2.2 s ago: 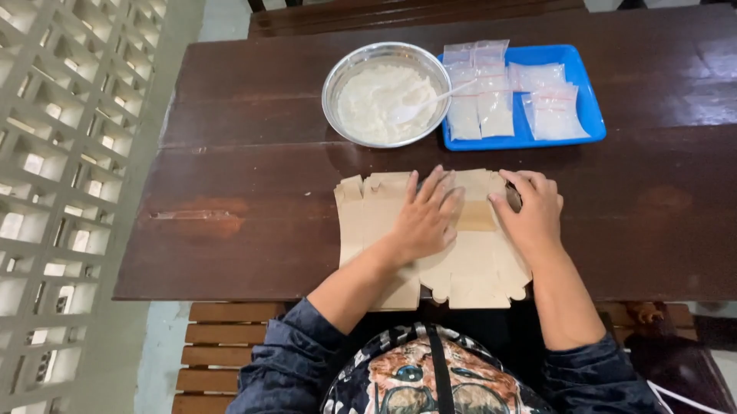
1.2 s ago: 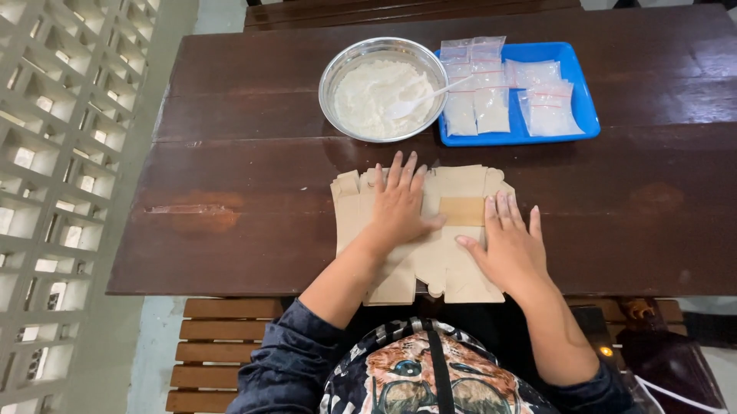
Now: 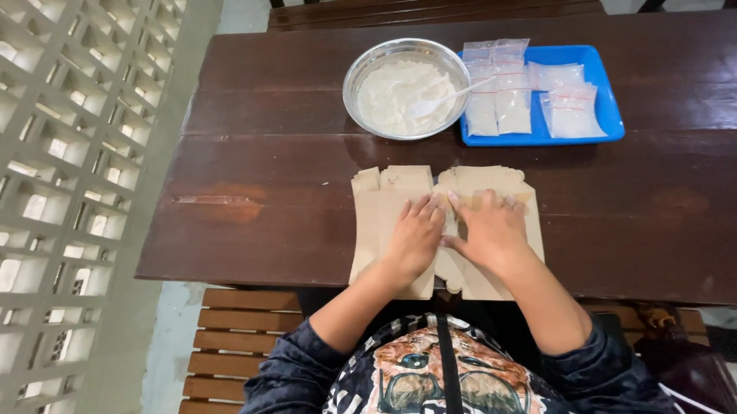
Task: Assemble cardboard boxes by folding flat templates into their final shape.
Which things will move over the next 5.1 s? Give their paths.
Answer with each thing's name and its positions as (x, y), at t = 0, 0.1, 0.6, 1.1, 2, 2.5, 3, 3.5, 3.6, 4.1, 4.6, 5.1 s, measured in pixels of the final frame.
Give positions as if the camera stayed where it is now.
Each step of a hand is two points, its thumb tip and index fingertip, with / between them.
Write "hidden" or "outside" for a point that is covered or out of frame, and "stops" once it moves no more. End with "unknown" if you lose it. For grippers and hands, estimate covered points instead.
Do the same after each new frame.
left hand: (445, 229)/(442, 209) (444, 231)/(442, 211) (437, 219)/(416, 164) (428, 217)/(419, 204) (401, 208)/(401, 190) (401, 220)/(376, 166) (398, 214)/(380, 196) (395, 224)/(383, 201) (394, 225)/(384, 201) (391, 240)/(365, 196) (388, 239)/(374, 196) (388, 237)/(385, 197)
right hand: (441, 240)/(451, 197) (438, 239)/(449, 199) (435, 239)/(446, 194) (430, 241)/(457, 198) (410, 241)/(426, 193) (397, 249)/(414, 211) (388, 242)/(396, 203) (393, 240)/(387, 200) (393, 241)/(385, 200) (391, 246)/(375, 202) (388, 242)/(386, 197) (388, 247)/(402, 199)

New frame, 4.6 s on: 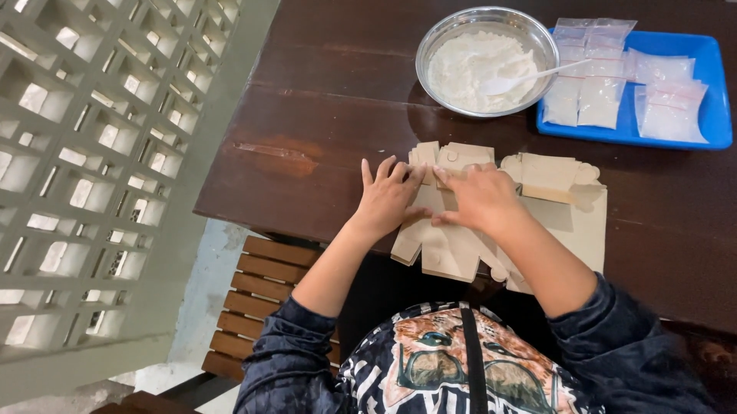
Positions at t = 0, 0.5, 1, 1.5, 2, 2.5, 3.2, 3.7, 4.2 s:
left hand: (430, 216)/(423, 169) (431, 214)/(435, 172) (450, 210)/(437, 177) (456, 212)/(456, 187) (456, 210)/(456, 185) (463, 214)/(472, 184) (477, 216)/(495, 184) (478, 216)/(497, 188) (481, 217)/(501, 191)
right hand: (432, 218)/(437, 172) (430, 223)/(453, 176) (455, 218)/(473, 182) (457, 218)/(479, 179) (459, 220)/(480, 183) (465, 228)/(479, 185) (472, 234)/(500, 191) (501, 234)/(548, 194) (479, 230)/(514, 190)

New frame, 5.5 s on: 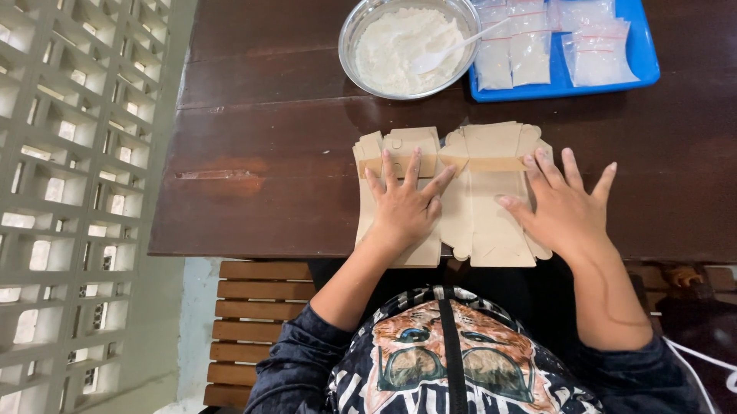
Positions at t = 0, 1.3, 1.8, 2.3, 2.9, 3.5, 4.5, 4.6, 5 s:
left hand: (436, 198)/(452, 165) (457, 201)/(466, 171) (453, 204)/(469, 173) (455, 202)/(467, 173) (452, 206)/(466, 178) stops
right hand: (498, 195)/(528, 155) (489, 196)/(511, 161) (474, 205)/(503, 165) (540, 243)/(530, 198) (541, 227)/(529, 208) (512, 230)/(549, 169) (505, 228)/(537, 158) (506, 227)/(541, 161) (530, 216)/(575, 160)

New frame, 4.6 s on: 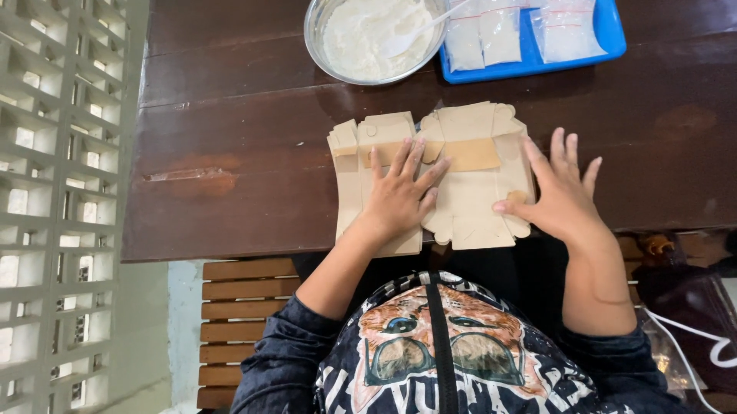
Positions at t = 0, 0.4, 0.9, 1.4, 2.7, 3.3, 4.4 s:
right hand: (493, 207)/(525, 138) (516, 194)/(559, 135) (494, 208)/(520, 140) (486, 256)/(487, 184) (485, 210)/(485, 166) (487, 206)/(525, 151) (449, 220)/(483, 140)

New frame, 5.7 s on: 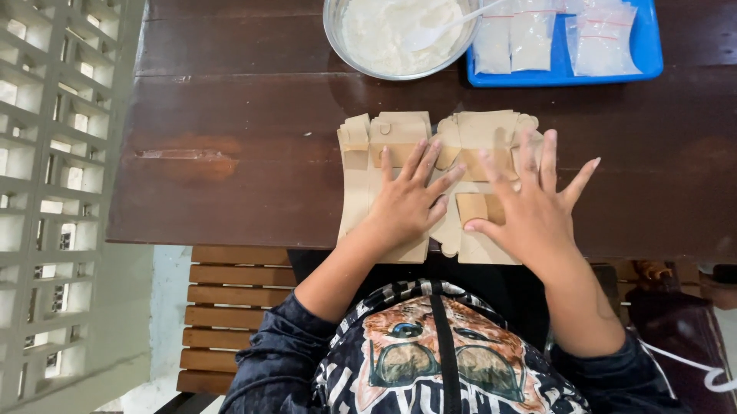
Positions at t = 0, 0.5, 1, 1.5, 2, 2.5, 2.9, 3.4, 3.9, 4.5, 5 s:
left hand: (447, 198)/(464, 166) (451, 200)/(465, 168) (452, 198)/(467, 165) (464, 212)/(468, 170) (463, 212)/(467, 170) (455, 206)/(467, 170) (455, 210)/(466, 173) (454, 208)/(465, 172) (453, 208)/(468, 174) (434, 246)/(443, 197) (417, 264)/(420, 204)
right hand: (464, 229)/(481, 151) (460, 262)/(455, 217) (461, 242)/(454, 216) (480, 220)/(476, 193) (487, 225)/(473, 224) (430, 234)/(473, 207) (473, 230)/(496, 212) (440, 231)/(466, 212) (453, 229)/(485, 211) (469, 223)/(484, 215) (434, 218)/(472, 217)

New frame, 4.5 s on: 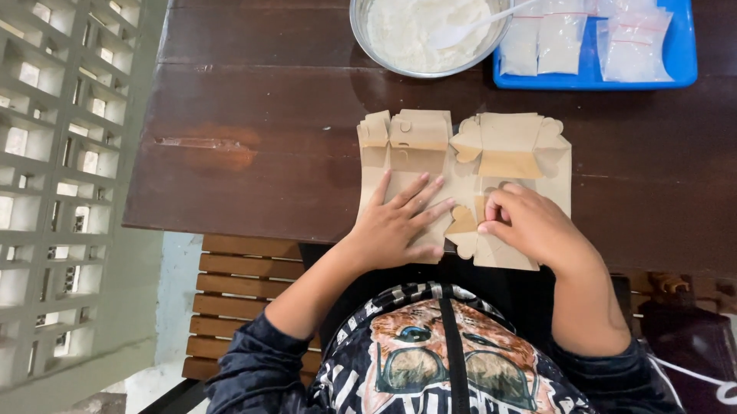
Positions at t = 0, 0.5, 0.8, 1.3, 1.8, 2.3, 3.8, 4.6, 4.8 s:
left hand: (443, 252)/(454, 202) (424, 270)/(431, 208) (422, 254)/(427, 210) (413, 231)/(423, 213) (405, 226)/(414, 207) (388, 233)/(403, 202) (365, 266)/(375, 181) (366, 218)/(378, 182) (369, 218)/(374, 182)
right hand: (480, 231)/(495, 223) (444, 224)/(483, 224) (449, 224)/(480, 223) (448, 231)/(453, 223) (430, 226)/(452, 220) (418, 227)/(438, 217) (416, 233)/(411, 203) (392, 229)/(400, 201) (395, 231)/(397, 213)

